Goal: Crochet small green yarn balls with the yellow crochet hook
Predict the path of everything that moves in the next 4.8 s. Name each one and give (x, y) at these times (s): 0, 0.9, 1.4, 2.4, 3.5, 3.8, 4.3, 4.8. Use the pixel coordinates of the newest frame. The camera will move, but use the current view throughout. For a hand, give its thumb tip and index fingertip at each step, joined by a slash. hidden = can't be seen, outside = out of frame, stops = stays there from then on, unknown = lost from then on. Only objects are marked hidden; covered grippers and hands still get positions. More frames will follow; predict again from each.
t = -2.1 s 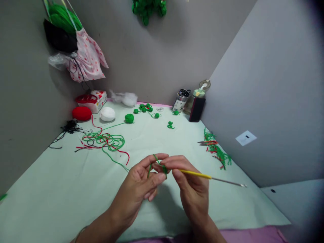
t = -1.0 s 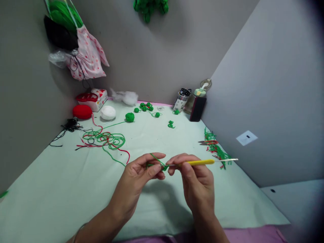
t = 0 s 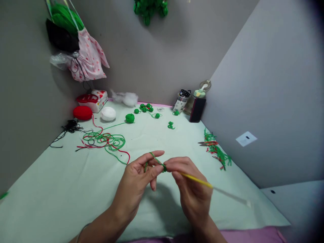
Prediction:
yellow crochet hook: (197, 180) (201, 185) (205, 180) (191, 205) (199, 166) (181, 207) (197, 189) (206, 166)
right hand: (172, 170)/(163, 168) (176, 172)/(169, 168) (183, 172)/(176, 170) (173, 177)/(164, 171) (183, 164)/(174, 165) (168, 180)/(158, 174) (170, 173)/(162, 168) (190, 161)/(181, 163)

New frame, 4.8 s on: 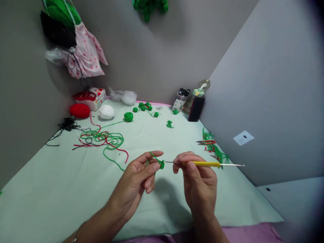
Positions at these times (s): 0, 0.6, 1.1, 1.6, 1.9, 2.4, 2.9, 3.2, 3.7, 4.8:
yellow crochet hook: (206, 164) (206, 167) (206, 168) (207, 181) (204, 187) (206, 187) (201, 171) (205, 172) (199, 171) (191, 171)
small green crochet piece with working yarn: (161, 164) (161, 164) (160, 164) (161, 165) (161, 164) (161, 165) (167, 171) (164, 170) (166, 172) (166, 172)
left hand: (164, 160)/(164, 153) (165, 162)/(164, 160) (164, 162)/(163, 160) (164, 163)/(163, 161) (165, 162)/(163, 160) (165, 163)/(163, 161) (171, 171)/(166, 162) (166, 164)/(163, 153) (169, 169)/(165, 155) (167, 167)/(169, 161)
right hand: (190, 159)/(181, 162) (185, 162)/(178, 162) (186, 162)/(179, 163) (182, 170)/(175, 167) (179, 173)/(171, 169) (181, 174)/(174, 169) (180, 166)/(172, 166) (184, 169)/(172, 168) (183, 167)/(172, 168) (167, 169)/(168, 168)

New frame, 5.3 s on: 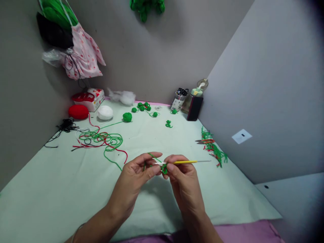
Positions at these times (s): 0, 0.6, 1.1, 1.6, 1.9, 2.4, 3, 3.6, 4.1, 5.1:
yellow crochet hook: (184, 162) (191, 169) (191, 170) (194, 193) (171, 206) (193, 176) (192, 174) (204, 176) (186, 196) (199, 169)
small green crochet piece with working yarn: (165, 169) (165, 166) (161, 165) (159, 167) (161, 168) (163, 167) (163, 169) (160, 168) (162, 169) (155, 164)
left hand: (163, 164)/(163, 155) (165, 166)/(161, 149) (161, 160)/(157, 145) (160, 161)/(156, 146) (161, 163)/(159, 149) (165, 165)/(162, 148) (165, 166)/(164, 153) (163, 163)/(165, 154) (165, 161)/(165, 153) (159, 159)/(154, 158)
right hand: (168, 164)/(169, 162) (166, 163)/(170, 162) (170, 163)/(166, 162) (170, 179)/(161, 173) (162, 179)/(152, 172) (169, 170)/(163, 165) (172, 166)/(165, 166) (179, 168)/(172, 165) (170, 172)/(161, 167) (179, 164)/(172, 163)

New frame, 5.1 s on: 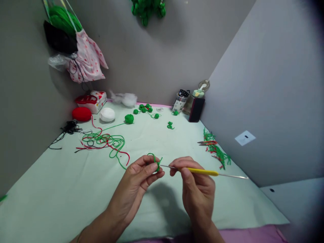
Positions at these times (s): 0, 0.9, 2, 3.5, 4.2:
yellow crochet hook: (202, 171) (202, 175) (201, 180) (191, 169) (186, 176)
small green crochet piece with working yarn: (157, 166) (159, 167) (165, 167) (168, 169) (162, 173)
left hand: (162, 162)/(156, 160) (163, 164)/(157, 165) (167, 166)/(163, 152) (169, 174)/(160, 147) (162, 162)/(159, 149)
right hand: (182, 166)/(175, 166) (179, 168)/(172, 169) (177, 170)/(172, 167) (169, 165)/(171, 166) (161, 170)/(166, 172)

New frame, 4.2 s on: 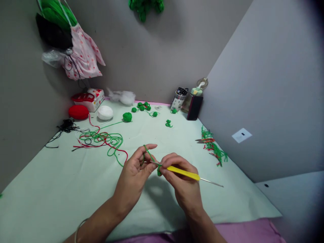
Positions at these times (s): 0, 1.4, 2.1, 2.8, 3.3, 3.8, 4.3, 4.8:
yellow crochet hook: (183, 172) (189, 173) (194, 166) (199, 168) (198, 166) (201, 171) stops
small green crochet piece with working yarn: (159, 170) (163, 162) (160, 164) (159, 167) (157, 163) (155, 161) (157, 163) (157, 164)
left hand: (160, 159)/(156, 146) (167, 161)/(159, 146) (163, 162)/(153, 141) (162, 162)/(154, 142) (159, 160)/(155, 146) (157, 158)/(156, 154) (160, 159)/(158, 158) (160, 160)/(158, 160)
right hand: (158, 167)/(164, 169) (167, 163)/(166, 163) (176, 163)/(171, 163) (178, 165)/(169, 166) (181, 163)/(173, 166) stops

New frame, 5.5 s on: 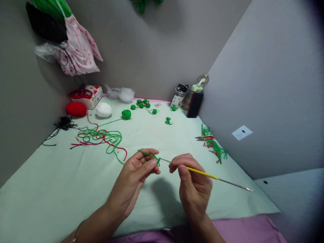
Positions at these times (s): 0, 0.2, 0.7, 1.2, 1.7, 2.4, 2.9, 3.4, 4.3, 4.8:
yellow crochet hook: (201, 173) (202, 173) (203, 174) (203, 174) (197, 176) (196, 168) (192, 159) (195, 161) (197, 174) (198, 164)
small green crochet piece with working yarn: (158, 161) (159, 162) (159, 162) (159, 162) (159, 162) (161, 162) (170, 165) (167, 168) (169, 165) (158, 158)
left hand: (159, 157)/(158, 154) (163, 159)/(161, 156) (161, 159)/(159, 157) (162, 159)/(158, 159) (162, 160)/(160, 158) (162, 160)/(160, 155) (162, 174)/(161, 169) (145, 141)/(158, 139) (172, 161)/(172, 152) (164, 155)/(161, 153)
right hand: (179, 163)/(172, 166) (180, 164)/(171, 167) (181, 164)/(174, 166) (181, 165)/(172, 168) (175, 167)/(167, 168) (178, 161)/(171, 161) (179, 158)/(172, 159) (177, 159)/(170, 161) (174, 164)/(169, 161) (179, 158)/(173, 156)

